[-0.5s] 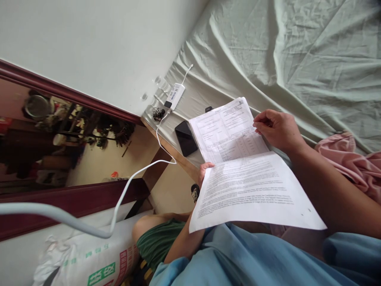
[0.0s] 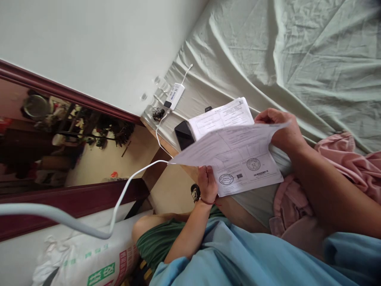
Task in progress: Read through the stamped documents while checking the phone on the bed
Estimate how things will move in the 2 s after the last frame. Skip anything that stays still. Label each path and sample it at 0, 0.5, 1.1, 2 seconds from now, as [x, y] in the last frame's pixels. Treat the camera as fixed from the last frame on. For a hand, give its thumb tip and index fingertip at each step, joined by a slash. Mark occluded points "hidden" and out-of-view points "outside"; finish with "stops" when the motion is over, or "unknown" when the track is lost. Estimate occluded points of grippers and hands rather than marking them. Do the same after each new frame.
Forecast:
left hand: [208, 166]/[210, 173] [209, 167]/[201, 155] [208, 166]/[199, 155] [208, 167]/[193, 155]

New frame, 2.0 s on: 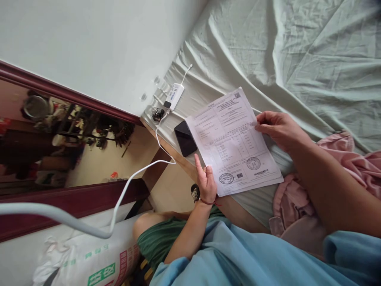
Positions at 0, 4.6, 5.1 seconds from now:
stack of stamped white documents: [233, 144] [232, 157] [232, 152]
right hand: [253, 128]/[254, 126] [271, 152]/[254, 152] [276, 106]/[278, 114]

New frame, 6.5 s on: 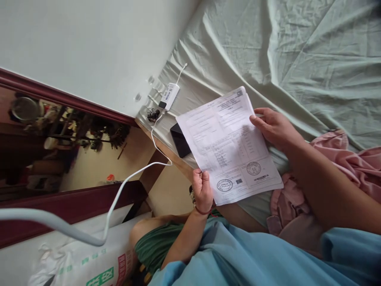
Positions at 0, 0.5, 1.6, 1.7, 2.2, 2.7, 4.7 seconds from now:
stack of stamped white documents: [229, 147] [240, 154] [240, 157] [240, 157] [241, 156] [241, 159] [252, 162]
left hand: [205, 172]/[207, 171] [195, 143]/[201, 140] [205, 142]/[205, 135] [205, 141]/[206, 136] [201, 138]/[203, 135] unknown
right hand: [248, 118]/[250, 117] [245, 126]/[245, 129] [246, 120]/[241, 123] [246, 119]/[241, 122] [247, 119]/[238, 123] [245, 123]/[239, 128] [256, 125]/[262, 134]

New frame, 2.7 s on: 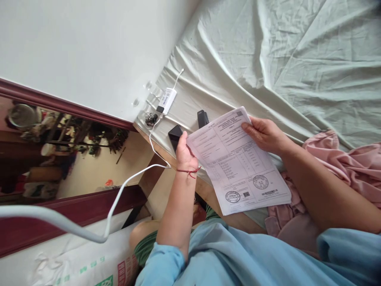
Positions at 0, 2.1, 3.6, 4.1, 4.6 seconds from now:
stack of stamped white documents: [238, 161] [249, 164] hidden [241, 149] [241, 149]
right hand: [239, 127]/[235, 131] [252, 128]/[257, 136] unknown

